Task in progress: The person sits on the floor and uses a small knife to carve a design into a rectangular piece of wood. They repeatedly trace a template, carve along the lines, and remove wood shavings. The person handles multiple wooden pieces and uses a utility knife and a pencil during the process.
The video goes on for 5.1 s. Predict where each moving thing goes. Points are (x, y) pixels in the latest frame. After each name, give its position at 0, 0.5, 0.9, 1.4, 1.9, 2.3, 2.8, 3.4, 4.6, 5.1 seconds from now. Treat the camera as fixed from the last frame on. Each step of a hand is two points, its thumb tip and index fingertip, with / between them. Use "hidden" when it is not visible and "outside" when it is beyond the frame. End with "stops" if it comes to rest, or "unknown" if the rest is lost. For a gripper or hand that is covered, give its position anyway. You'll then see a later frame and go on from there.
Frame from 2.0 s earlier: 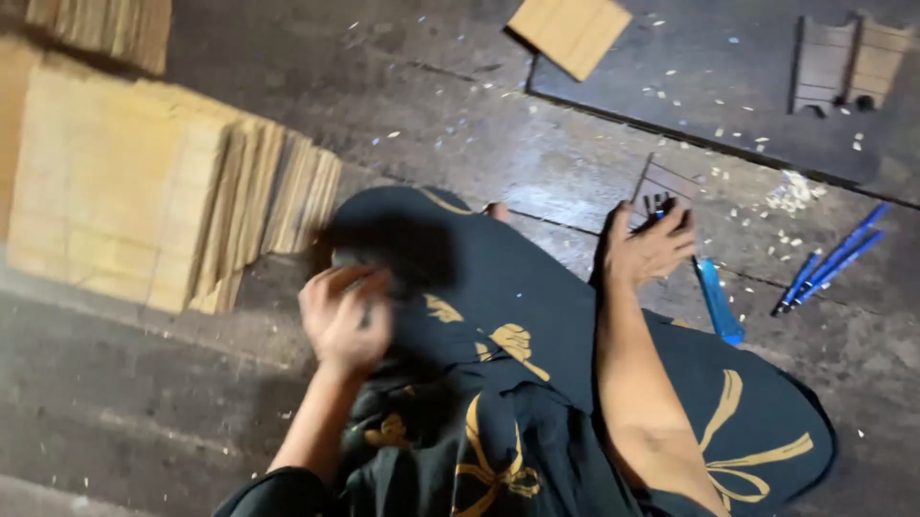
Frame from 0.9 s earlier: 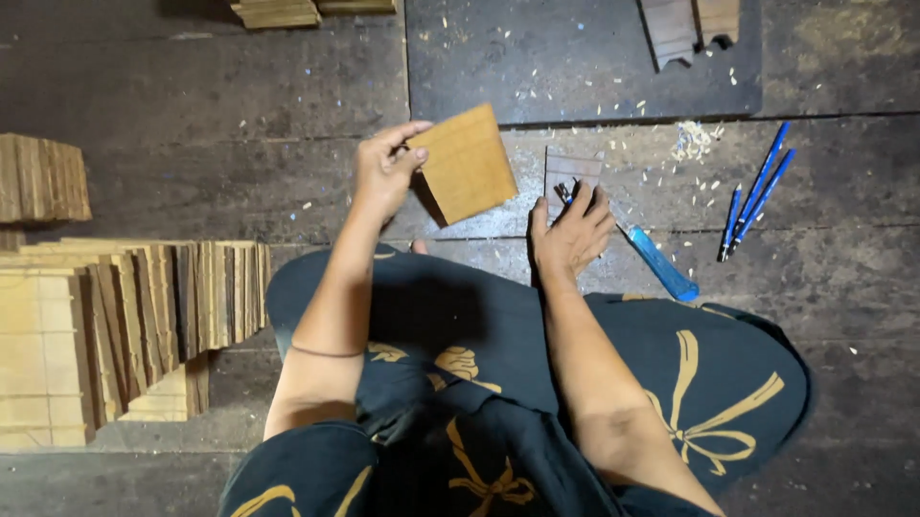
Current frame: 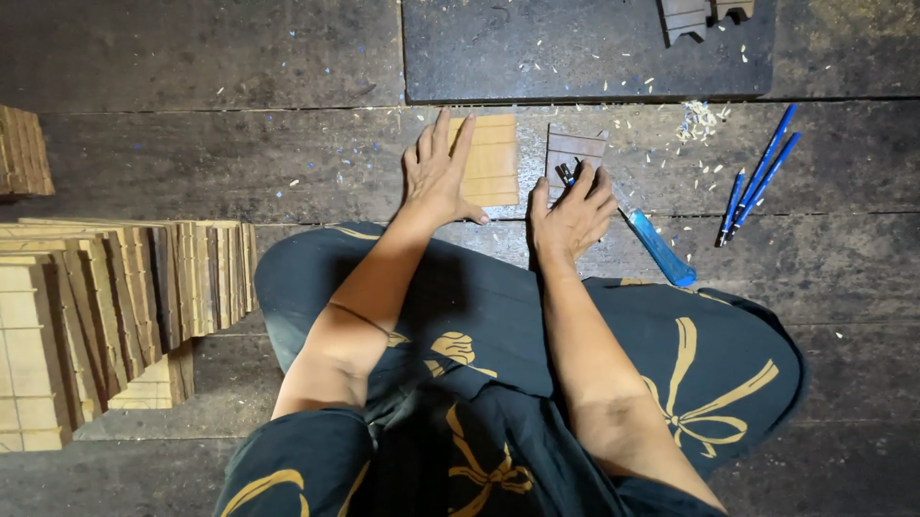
light rectangular wooden panel: (482, 161) (491, 173) (494, 192) (507, 167) (489, 154) (486, 178) (492, 176) (472, 158) (470, 145) (470, 145)
dark brown template with center cutout: (575, 158) (575, 158) (575, 158) (575, 158) (575, 158) (575, 158) (575, 158) (575, 158) (472, 145) (476, 145)
blue pencil with black end: (566, 175) (566, 175) (566, 175) (566, 176) (566, 175) (566, 176) (568, 177) (566, 176) (496, 179) (501, 182)
left hand: (486, 224)/(470, 119) (468, 200)/(486, 132) (468, 189)/(474, 159) (463, 181)/(477, 188) (460, 177)/(445, 170) (471, 227)/(438, 202) (493, 231)/(483, 156) (472, 213)/(449, 142) (451, 195)/(440, 137) (463, 198)/(453, 136)
right hand: (540, 183)/(586, 165) (540, 183)/(587, 165) (540, 182)/(585, 165) (543, 185)/(588, 165) (540, 184)/(586, 165) (542, 182)/(587, 165) (542, 183)/(587, 167) (540, 183)/(586, 165) (466, 189)/(504, 162) (484, 188)/(501, 166)

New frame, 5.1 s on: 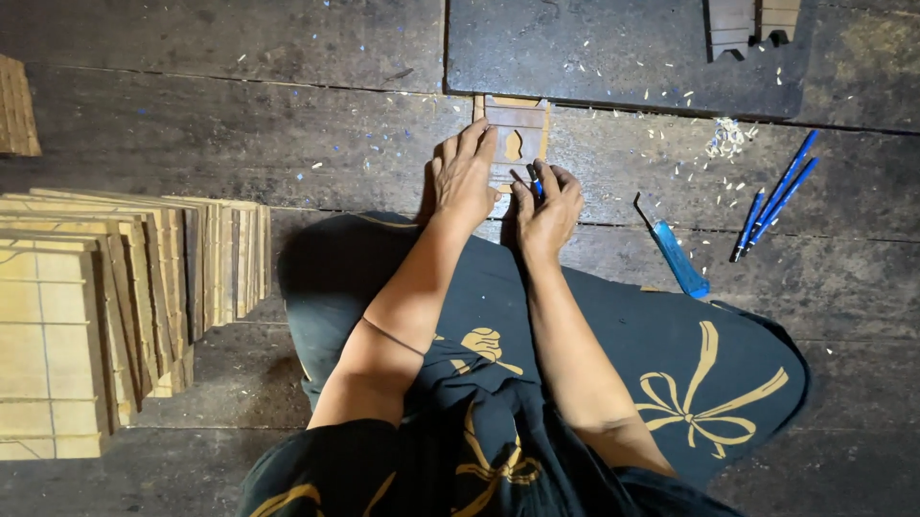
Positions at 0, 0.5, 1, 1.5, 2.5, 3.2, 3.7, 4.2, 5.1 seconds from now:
blue pencil with black end: (535, 182) (534, 182) (531, 183) (613, 191) (576, 139) (577, 130) (588, 194) (575, 147) (488, 197)
left hand: (497, 197)/(494, 132) (497, 196)/(491, 134) (499, 196)/(493, 133) (512, 190)/(510, 138) (510, 186)/(506, 129) (511, 186)/(506, 130) (512, 185)/(507, 130) (513, 185)/(509, 129) (499, 122)/(524, 17)
right hand: (516, 187)/(536, 166) (513, 186)/(534, 164) (514, 187)/(535, 164) (637, 161)/(599, 162) (556, 119)/(565, 114) (553, 114)/(559, 110) (569, 177)/(570, 175) (557, 135)/(557, 141) (476, 183)/(478, 153)

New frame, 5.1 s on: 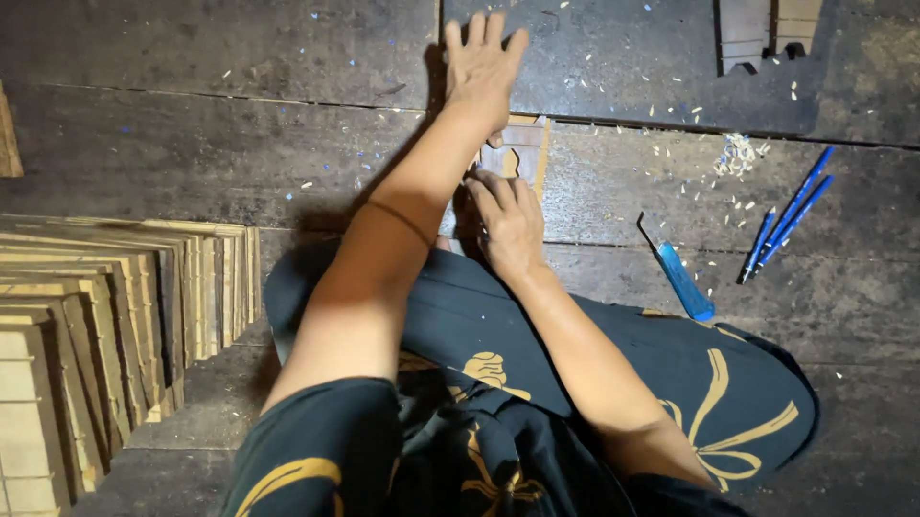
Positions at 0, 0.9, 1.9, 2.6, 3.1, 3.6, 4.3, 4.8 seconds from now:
blue pencil with black end: (482, 223) hidden hidden (572, 207) (543, 138) (525, 126) (532, 103) (545, 95)
left hand: (494, 140)/(521, 31) (492, 130)/(526, 0) (473, 102)/(525, 1) (454, 128)/(500, 85) (491, 196)/(495, 145) (490, 190)/(491, 146) (484, 185)/(495, 155) (480, 190)/(498, 145)
right hand: (469, 207)/(471, 177) (444, 231)/(468, 214) (481, 171)/(476, 163) (554, 199)/(549, 193) (520, 128)/(530, 129) (497, 122)/(504, 118) (508, 109)/(511, 112) (548, 110)/(542, 115)

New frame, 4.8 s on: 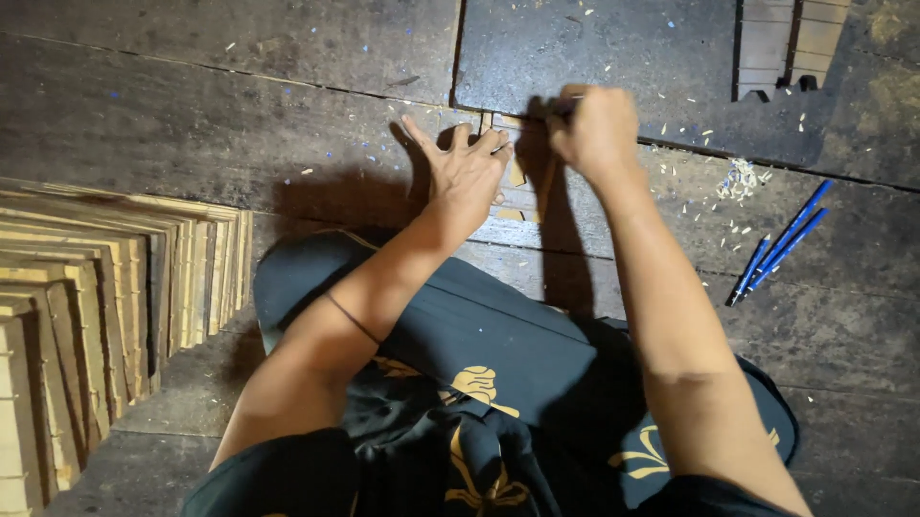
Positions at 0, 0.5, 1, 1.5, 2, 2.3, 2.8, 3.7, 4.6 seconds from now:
blue pencil with black end: (563, 105) (558, 201) (534, 195) (546, 196) (545, 202) (546, 212) (562, 178) (526, 167) hidden
left hand: (487, 194)/(510, 151) (498, 195)/(508, 150) (491, 195)/(507, 152) (495, 201)/(506, 149) (484, 185)/(507, 151) (486, 190)/(507, 151) (497, 204)/(508, 155) (489, 184)/(510, 156) (506, 178)/(510, 159)
right hand: (565, 121)/(558, 125) (537, 190)/(547, 192) (525, 185)/(523, 184) (534, 190)/(534, 191) (529, 189)/(535, 206) (530, 198)/(535, 210) (539, 184)/(543, 192) (515, 183)/(513, 175) (490, 183)/(502, 163)

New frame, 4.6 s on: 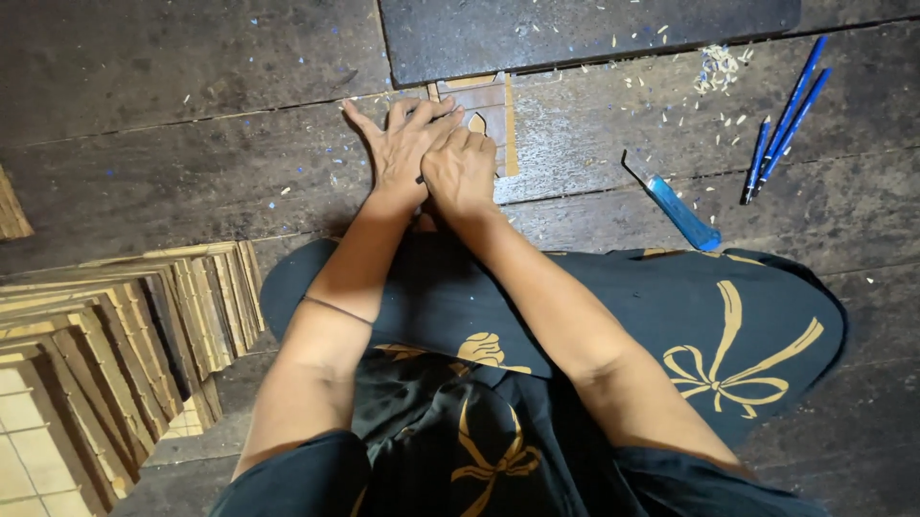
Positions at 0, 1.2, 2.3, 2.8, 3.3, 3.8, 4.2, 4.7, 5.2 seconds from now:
light rectangular wooden panel: (476, 125) (476, 125) (476, 125) (476, 125) (476, 125) (476, 125) (476, 125) (514, 152) (514, 166)
dark brown template with center cutout: (477, 122) (477, 122) (477, 122) (477, 122) (477, 122) (477, 122) (474, 126) (589, 144) (611, 139)
blue pencil with black end: hidden hidden (503, 99) (488, 207) (468, 228) (486, 209) (532, 192) (579, 175) hidden
left hand: (460, 139)/(461, 119) (439, 153)/(448, 118) (464, 160)/(460, 115) (463, 160)/(459, 115) (464, 157)/(461, 115) (453, 161)/(458, 112) (456, 160)/(447, 113) (494, 166)/(458, 120) (534, 228)/(500, 123)
right hand: (450, 149)/(456, 126) (447, 122)/(447, 111) (486, 122)/(508, 88) (473, 198)/(473, 194) (451, 219)/(443, 212) (480, 197)/(477, 187) (492, 193)/(484, 146) (589, 193)/(591, 165) (605, 184)/(617, 164)

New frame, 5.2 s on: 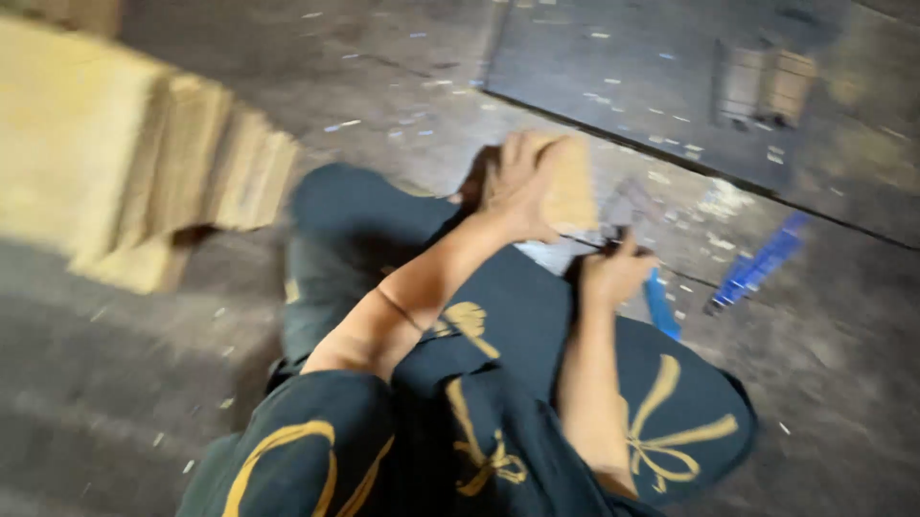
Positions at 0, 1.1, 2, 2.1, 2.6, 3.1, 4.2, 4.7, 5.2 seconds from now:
light rectangular wooden panel: (558, 182) (93, 232) (134, 259) stops
blue pencil with black end: hidden (631, 255) (506, 302) (537, 280) (670, 262) (653, 238) (602, 242) (604, 253) (582, 239)
blue-handled utility knife: (658, 299) (658, 299) (658, 299) (658, 299) (662, 301) (703, 270) (635, 266) (709, 256) (615, 261)
left hand: (550, 240)/(564, 143) (161, 273)/(26, 209) (481, 263)/(516, 257) (540, 269)/(553, 258) (670, 275)/(686, 243) (650, 243)/(664, 228) (607, 244)/(622, 236) (598, 257)/(609, 247) (589, 247)/(600, 238)
right hand: (609, 246)/(626, 233) (642, 252)/(677, 278) (492, 329)/(486, 300) (527, 333)/(516, 309) (639, 290)/(666, 265) (693, 273)/(719, 232) (634, 257)/(646, 224) (716, 253)/(711, 231) (615, 255)/(625, 222)

